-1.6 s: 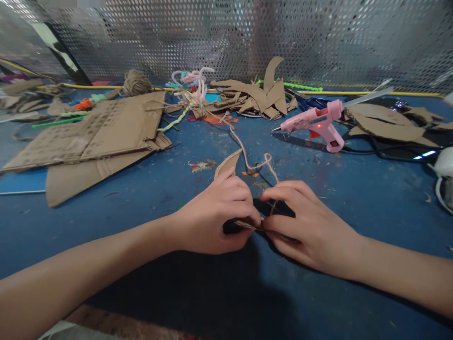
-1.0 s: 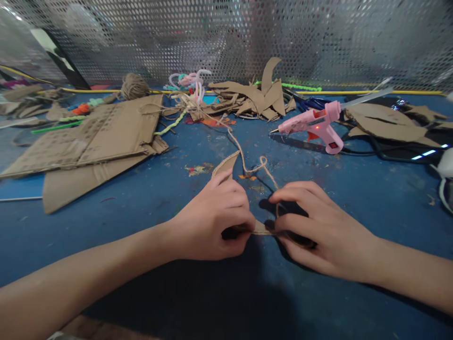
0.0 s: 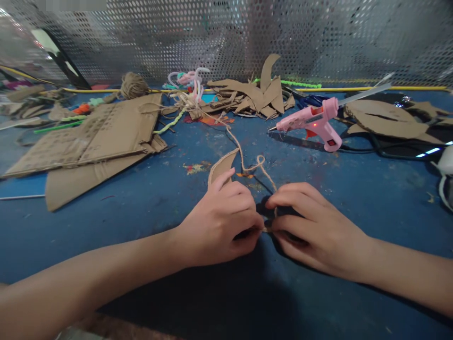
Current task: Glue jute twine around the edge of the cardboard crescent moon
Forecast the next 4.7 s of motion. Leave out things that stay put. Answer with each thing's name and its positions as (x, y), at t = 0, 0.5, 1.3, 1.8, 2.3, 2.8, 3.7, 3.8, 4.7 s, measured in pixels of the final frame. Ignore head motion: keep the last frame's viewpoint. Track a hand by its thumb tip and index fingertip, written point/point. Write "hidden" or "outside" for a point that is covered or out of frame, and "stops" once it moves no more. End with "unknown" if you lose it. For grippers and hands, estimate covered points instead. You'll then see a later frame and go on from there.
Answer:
cardboard crescent moon: (223, 179) (223, 179) (224, 207) (215, 206) (285, 231) (312, 248) (316, 247) (314, 246) (307, 221)
length of jute twine: (260, 163) (262, 164) (264, 167) (254, 172) (282, 150) (288, 146) (289, 153) (291, 153) (282, 143)
left hand: (258, 227)/(261, 231) (257, 226)/(259, 232) (228, 228)/(245, 201) (227, 231)/(223, 201) (329, 224)/(285, 206) (313, 151)/(294, 158) (320, 159)/(298, 173) (331, 180)/(298, 181) (326, 183)/(297, 172)
right hand: (278, 230)/(275, 233) (277, 231)/(272, 230) (273, 239)/(270, 225) (300, 225)/(302, 217) (312, 187)/(316, 209) (316, 191)/(331, 212) (323, 178)/(325, 209) (325, 175)/(322, 205) (322, 187)/(327, 218)

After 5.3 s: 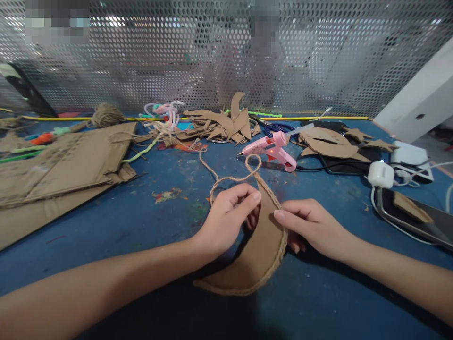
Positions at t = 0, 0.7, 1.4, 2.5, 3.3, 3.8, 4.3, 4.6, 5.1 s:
cardboard crescent moon: (263, 250) (265, 206) (266, 205) (257, 190) (270, 211) (271, 280) (267, 283) (268, 302) (269, 302)
length of jute twine: (235, 179) (225, 167) (221, 168) (203, 173) (206, 171) (226, 183) (236, 186) (245, 198) (246, 193)
left hand: (263, 195)/(260, 211) (281, 225)/(273, 201) (286, 226)/(275, 204) (277, 217)/(273, 206) (290, 237)/(290, 240) (289, 233)/(290, 253) (288, 224)/(275, 238) (295, 262)/(267, 268) (293, 232)/(272, 241)
right hand: (271, 212)/(281, 237) (277, 203)/(285, 218) (273, 216)/(281, 232) (271, 234)/(293, 249) (280, 210)/(291, 239) (285, 233)/(296, 253) (279, 236)/(298, 250) (280, 233)/(295, 258) (276, 226)/(291, 251)

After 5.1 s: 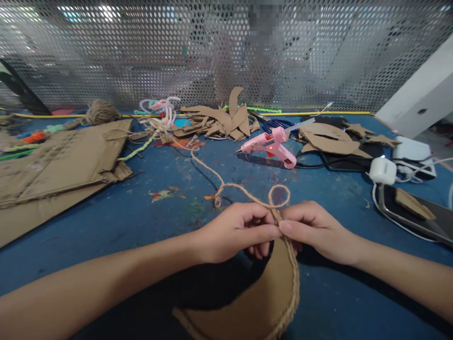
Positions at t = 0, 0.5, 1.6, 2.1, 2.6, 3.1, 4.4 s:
cardboard crescent moon: (268, 304) (270, 310) (279, 300) (305, 284) (407, 246) (388, 246) (414, 252)
length of jute twine: (244, 192) (278, 211) (247, 178) (236, 226) (234, 221) (219, 183) (224, 204)
left hand: (292, 232)/(271, 241) (270, 221)/(276, 214) (235, 163)/(231, 173) (227, 253)/(208, 285) (206, 229)/(203, 239) (192, 163)/(174, 177) (190, 141)/(184, 153)
right hand: (275, 225)/(291, 250) (275, 229)/(293, 240) (273, 214)/(284, 220) (281, 191)/(283, 201) (300, 213)/(309, 219) (293, 213)/(305, 218) (299, 238)/(303, 241)

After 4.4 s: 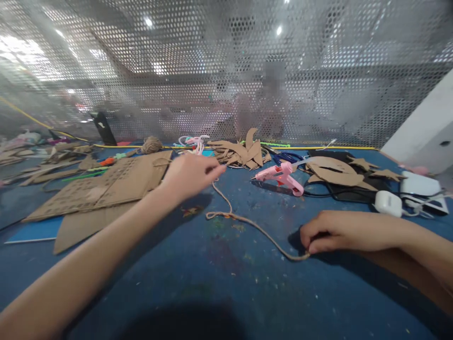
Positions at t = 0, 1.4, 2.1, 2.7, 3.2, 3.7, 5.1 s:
cardboard crescent moon: (407, 271) (269, 228) (286, 229) (195, 156) (209, 167) (210, 170) (221, 173)
length of jute twine: (244, 220) (215, 206) (263, 281) (240, 207) (234, 214) (235, 217) (235, 224)
pink hot glue gun: (281, 175) (281, 175) (281, 175) (281, 175) (281, 176) (292, 197) (275, 217)
left hand: (223, 169)/(217, 178) (267, 259)/(249, 238) (277, 242)/(264, 234) (209, 193)/(203, 190) (213, 198)/(212, 192) (217, 203)/(215, 194) (224, 211)/(219, 208)
right hand: (307, 253)/(313, 259) (275, 310)/(281, 296) (277, 286)/(287, 296) (288, 227)/(305, 237) (276, 188)/(284, 189) (280, 204)/(283, 204) (268, 224)/(282, 231)

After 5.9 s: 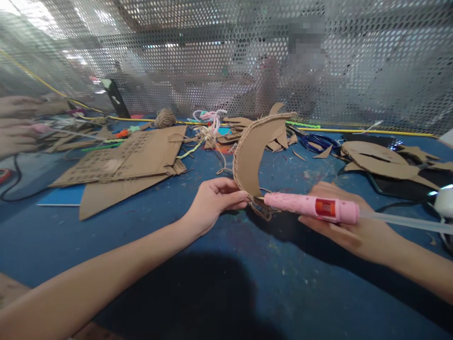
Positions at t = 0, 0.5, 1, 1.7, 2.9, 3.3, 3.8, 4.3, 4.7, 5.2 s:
cardboard crescent moon: (249, 151) (245, 147) (241, 144) (231, 135) (233, 124) (239, 134) (189, 110) (253, 156) (258, 156) (277, 175)
length of jute twine: (262, 210) (261, 208) (261, 207) (261, 197) (261, 215) (298, 220) (299, 198) (306, 228) (270, 207) (267, 232)
pink hot glue gun: (313, 207) (318, 204) (319, 203) (352, 154) (337, 166) stops
left hand: (254, 196)/(244, 192) (250, 193)/(238, 190) (245, 189)/(235, 187) (238, 180)/(231, 177) (242, 184)/(234, 174) (243, 183)/(234, 176) (202, 152)/(200, 150) (238, 179)/(240, 172) (245, 188)/(245, 177) (254, 203)/(256, 189)
right hand: (302, 214)/(314, 222) (306, 214)/(321, 219) (308, 213)/(320, 218) (335, 162)/(332, 175) (278, 254)/(266, 228) (314, 244)/(330, 250) (335, 230)/(345, 234) (323, 233)/(335, 229) (265, 264)/(260, 233) (273, 235)/(270, 238)

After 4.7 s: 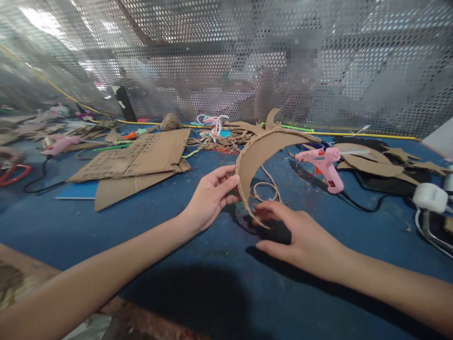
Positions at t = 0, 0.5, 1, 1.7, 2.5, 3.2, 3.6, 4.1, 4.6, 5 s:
cardboard crescent moon: (255, 152) (271, 168) (275, 170) (260, 197) (277, 201) (281, 202) (284, 200) (277, 202) (275, 203) (280, 208)
length of jute twine: (265, 196) (262, 216) (269, 219) (272, 208) (263, 247) (263, 234) (264, 233) (266, 223) (265, 222) (276, 217)
left hand: (244, 178)/(244, 170) (251, 191)/(254, 181) (255, 196)/(257, 187) (255, 233)/(251, 207) (261, 253)/(258, 217) (265, 252)/(269, 230) (257, 251)/(266, 234) (254, 249)/(267, 221) (257, 250)/(267, 221) (259, 247)/(272, 217)
right hand: (260, 243)/(256, 218) (267, 218)/(265, 221) (262, 229)/(260, 222) (264, 243)/(264, 246) (266, 247)/(267, 247) (267, 239)/(270, 246) (271, 235)/(271, 240) (270, 222)/(273, 227) (269, 223)/(274, 228) (273, 218)/(270, 203)

